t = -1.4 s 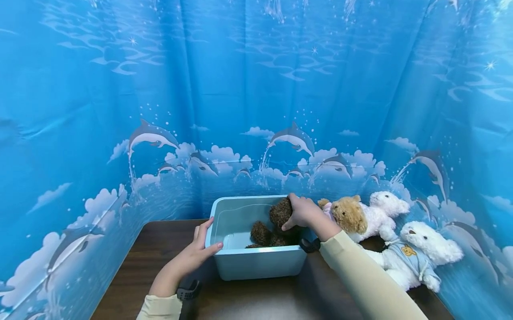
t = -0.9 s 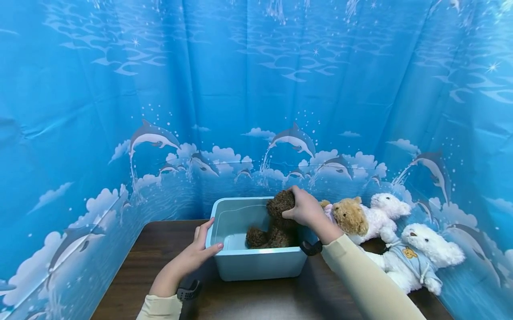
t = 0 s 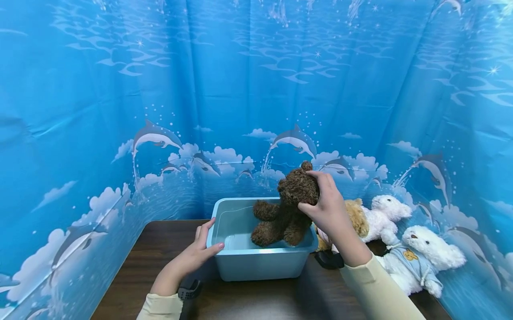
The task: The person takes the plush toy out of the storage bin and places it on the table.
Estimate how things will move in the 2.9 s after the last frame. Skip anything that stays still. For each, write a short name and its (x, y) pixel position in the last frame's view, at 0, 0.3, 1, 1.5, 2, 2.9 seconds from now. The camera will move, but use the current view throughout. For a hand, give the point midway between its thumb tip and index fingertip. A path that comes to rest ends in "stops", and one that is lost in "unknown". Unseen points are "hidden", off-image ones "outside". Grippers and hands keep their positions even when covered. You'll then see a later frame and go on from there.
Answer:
dark brown teddy bear: (289, 208) (311, 203) (355, 224) (371, 246) (384, 265) hidden
right hand: (298, 186) (324, 185) (377, 211) (402, 234) (422, 251) unknown

